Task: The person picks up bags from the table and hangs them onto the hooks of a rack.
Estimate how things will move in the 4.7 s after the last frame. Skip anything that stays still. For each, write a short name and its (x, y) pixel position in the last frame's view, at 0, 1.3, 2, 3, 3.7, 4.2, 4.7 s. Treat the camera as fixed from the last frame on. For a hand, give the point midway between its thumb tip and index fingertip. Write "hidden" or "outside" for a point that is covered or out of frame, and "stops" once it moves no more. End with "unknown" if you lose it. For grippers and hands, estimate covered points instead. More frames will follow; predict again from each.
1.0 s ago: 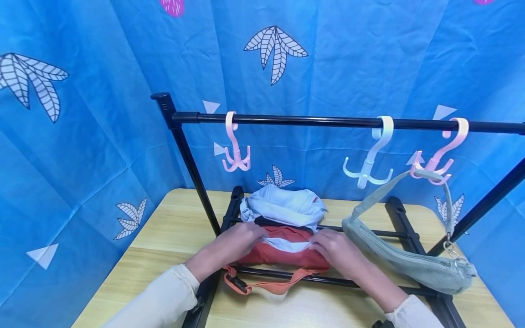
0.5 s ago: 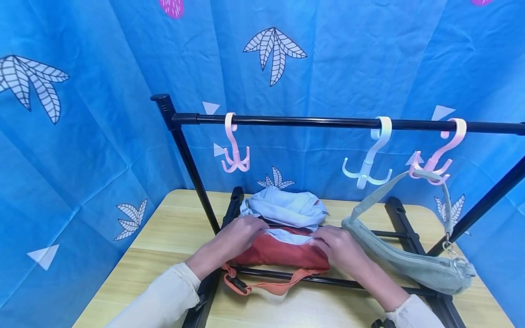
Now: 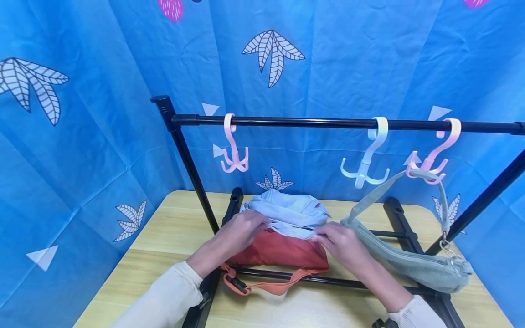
light blue fabric bag: (285, 211) (298, 213) (306, 214) (307, 212) (309, 213) (311, 216) (319, 218)
left hand: (264, 226) (277, 214) (284, 205) (291, 189) (297, 175) (302, 166) (310, 160)
right hand: (309, 238) (330, 229) (339, 223) (347, 214) (350, 211) (353, 207) (364, 200)

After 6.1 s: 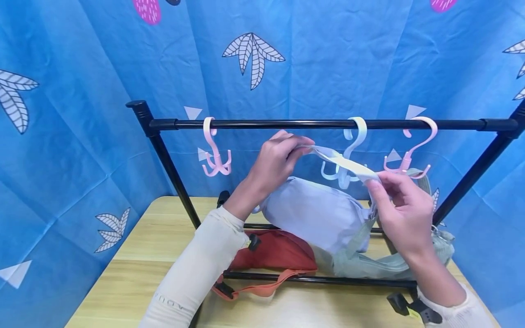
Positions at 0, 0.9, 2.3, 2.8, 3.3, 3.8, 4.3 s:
light blue fabric bag: (315, 213) (321, 211) (321, 215) (319, 217) (320, 218) (323, 221) (327, 222)
left hand: (309, 147) (314, 148) (310, 155) (308, 159) (309, 166) (310, 177) (314, 190)
right hand: (369, 180) (370, 180) (364, 187) (362, 185) (367, 188) (370, 192) (375, 196)

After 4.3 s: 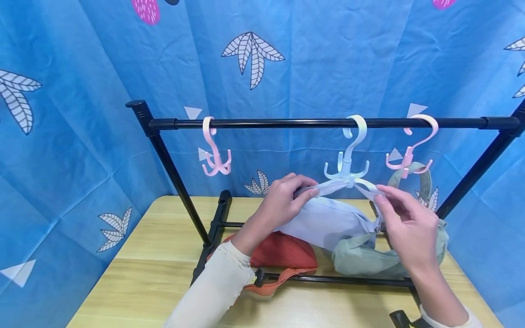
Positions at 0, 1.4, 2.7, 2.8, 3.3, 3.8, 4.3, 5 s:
left hand: (315, 190) (312, 216) (291, 221) (290, 222) (279, 228) (271, 239) (261, 251) (248, 275)
right hand: (376, 195) (378, 204) (376, 217) (373, 220) (336, 236) (306, 252) (287, 264) (280, 278)

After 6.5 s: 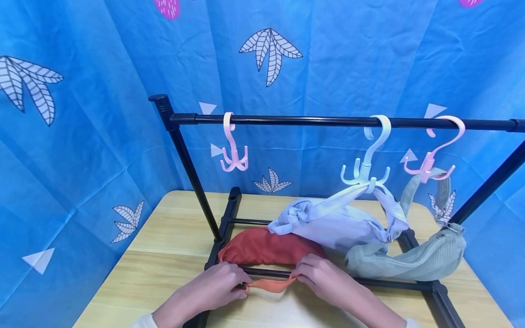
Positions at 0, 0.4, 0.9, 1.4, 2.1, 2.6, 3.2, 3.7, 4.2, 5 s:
red bag with orange strap: (271, 247) (270, 246) (270, 247) (269, 246) (266, 252) (263, 253) (261, 251) (257, 252) (255, 250) (249, 245)
left hand: (247, 294) (247, 285) (247, 274) (246, 263) (247, 246) (245, 234) (243, 228) (238, 221) (236, 220) (225, 203)
right hand: (291, 279) (293, 275) (291, 272) (289, 266) (290, 251) (288, 244) (287, 237) (288, 233) (291, 226) (289, 211)

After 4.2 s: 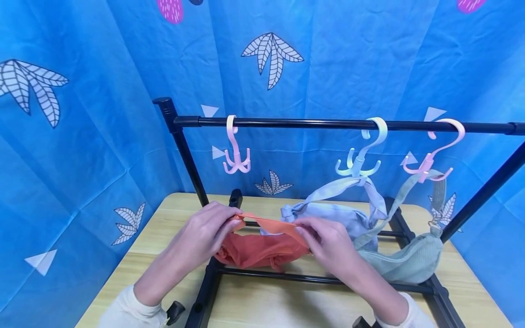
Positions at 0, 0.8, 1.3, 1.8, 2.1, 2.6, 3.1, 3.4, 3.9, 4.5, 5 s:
red bag with orange strap: (259, 250) (254, 244) (251, 228) (247, 219) (246, 214) (241, 210) (237, 206) (235, 205) (235, 205) (234, 210) (236, 215)
left hand: (238, 221) (228, 204) (219, 195) (214, 183) (211, 177) (207, 167) (202, 159) (201, 157) (200, 156) (202, 159) (204, 163)
right hand: (292, 227) (290, 212) (285, 200) (282, 186) (281, 179) (278, 165) (273, 156) (272, 153) (270, 151) (268, 153) (268, 158)

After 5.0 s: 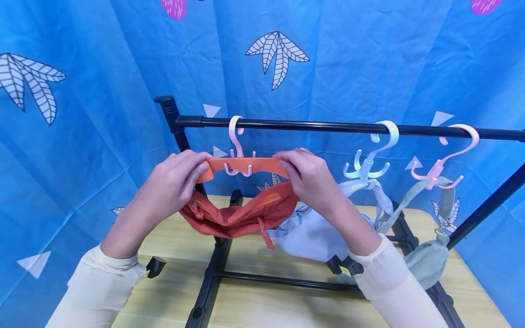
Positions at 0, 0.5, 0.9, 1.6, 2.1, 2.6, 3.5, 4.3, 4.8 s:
red bag with orange strap: (239, 219) (240, 226) (241, 231) (243, 236) (244, 241) (244, 243) (246, 245) (248, 247) (249, 249)
left hand: (206, 165) (208, 168) (208, 167) (207, 176) (209, 183) (208, 191) (207, 199) (207, 205) (208, 211)
right hand: (272, 161) (271, 168) (271, 169) (271, 180) (270, 189) (270, 194) (276, 205) (280, 209) (284, 214)

